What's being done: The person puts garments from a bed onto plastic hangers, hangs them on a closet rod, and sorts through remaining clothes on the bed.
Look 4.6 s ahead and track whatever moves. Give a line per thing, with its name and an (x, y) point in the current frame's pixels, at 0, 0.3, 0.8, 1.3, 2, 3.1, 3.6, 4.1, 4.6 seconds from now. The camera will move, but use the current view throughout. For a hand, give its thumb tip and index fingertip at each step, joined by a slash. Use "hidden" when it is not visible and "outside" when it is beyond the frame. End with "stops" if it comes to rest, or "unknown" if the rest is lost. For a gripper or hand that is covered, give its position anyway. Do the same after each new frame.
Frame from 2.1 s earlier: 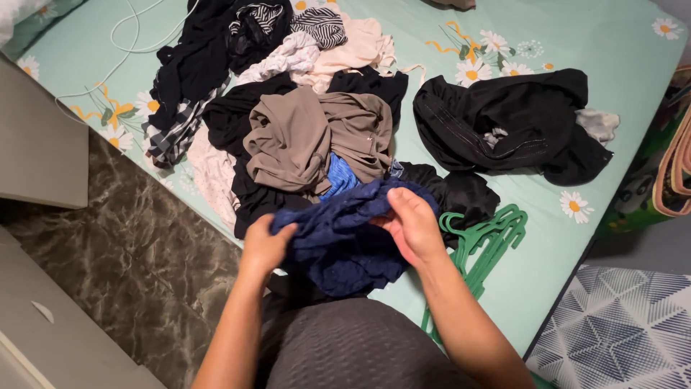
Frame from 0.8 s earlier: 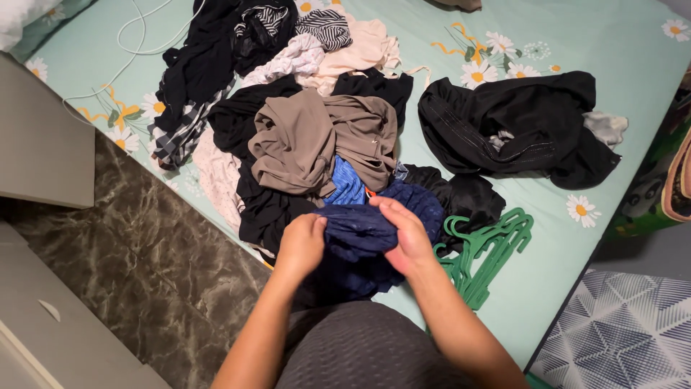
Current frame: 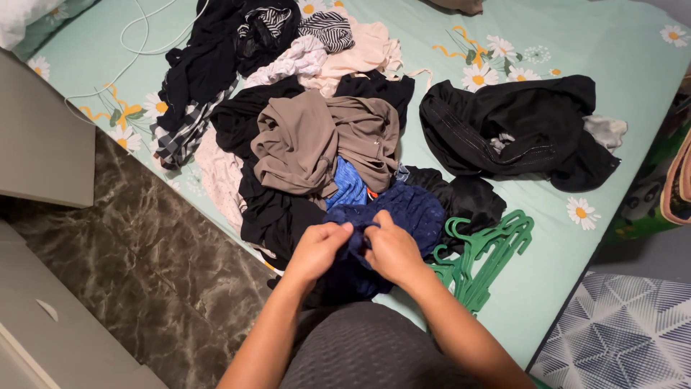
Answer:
left hand: (348, 228)/(346, 245) (347, 231)/(344, 250) (354, 234)/(342, 253) (344, 244)/(351, 212) (315, 246)/(302, 236) (353, 229)/(355, 230) (332, 219)/(341, 218) (352, 235)/(355, 234) (360, 245)/(360, 247)
right hand: (365, 252)/(368, 240) (367, 258)/(368, 240) (368, 260)/(371, 253) (373, 249)/(366, 231) (454, 186)/(449, 181) (367, 233)/(373, 230) (370, 241)/(370, 229) (365, 243)/(369, 228) (361, 248)/(363, 231)

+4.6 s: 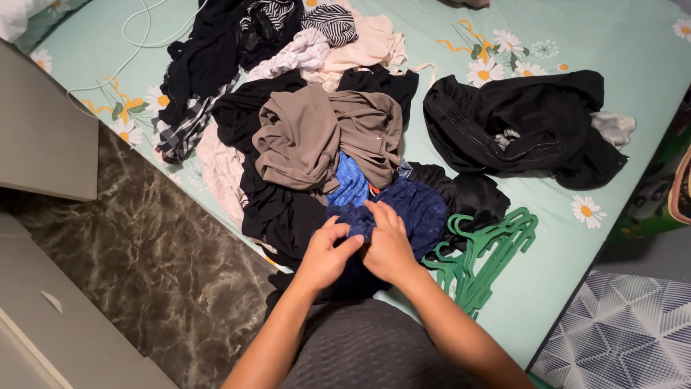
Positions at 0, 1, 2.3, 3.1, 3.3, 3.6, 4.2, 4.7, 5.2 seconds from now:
left hand: (361, 240)/(361, 242) (342, 245)/(331, 237) (322, 230)/(291, 197) (326, 214)/(328, 217) (333, 218)/(334, 220) (349, 229)/(352, 228) (352, 242)/(357, 237) (338, 239)/(331, 228) (315, 223)/(298, 213)
right hand: (362, 243)/(364, 226) (361, 241)/(359, 226) (428, 179)/(420, 188) (373, 223)/(371, 216) (375, 234)/(353, 227) (358, 239)/(362, 235) (368, 249)/(362, 234) (387, 219)/(376, 212) (438, 187)/(433, 188)

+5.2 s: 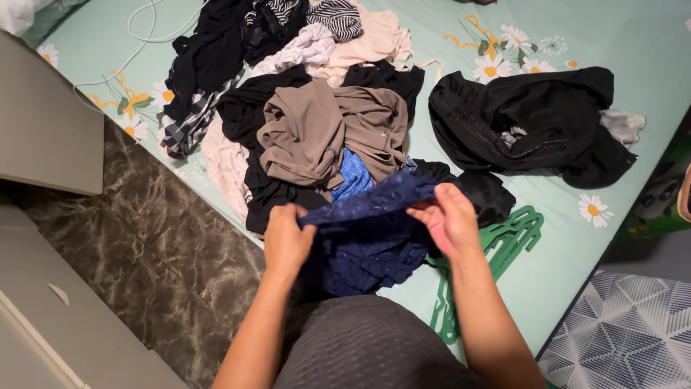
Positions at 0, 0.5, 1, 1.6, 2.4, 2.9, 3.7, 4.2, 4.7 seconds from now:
left hand: (316, 223)/(300, 213) (363, 220)/(353, 229) (343, 217)/(353, 223) (332, 219)/(330, 228) (347, 239)/(343, 239) (327, 228)/(305, 208) (350, 230)/(350, 237) (347, 222)/(345, 236) (350, 219)/(356, 224)
right hand: (439, 189)/(434, 189) (380, 227)/(381, 210) (374, 230)/(366, 222) (347, 246)/(362, 242) (389, 221)/(384, 215) (401, 211)/(403, 207) (362, 236)/(365, 229) (397, 207)/(387, 211) (368, 237)/(371, 220)

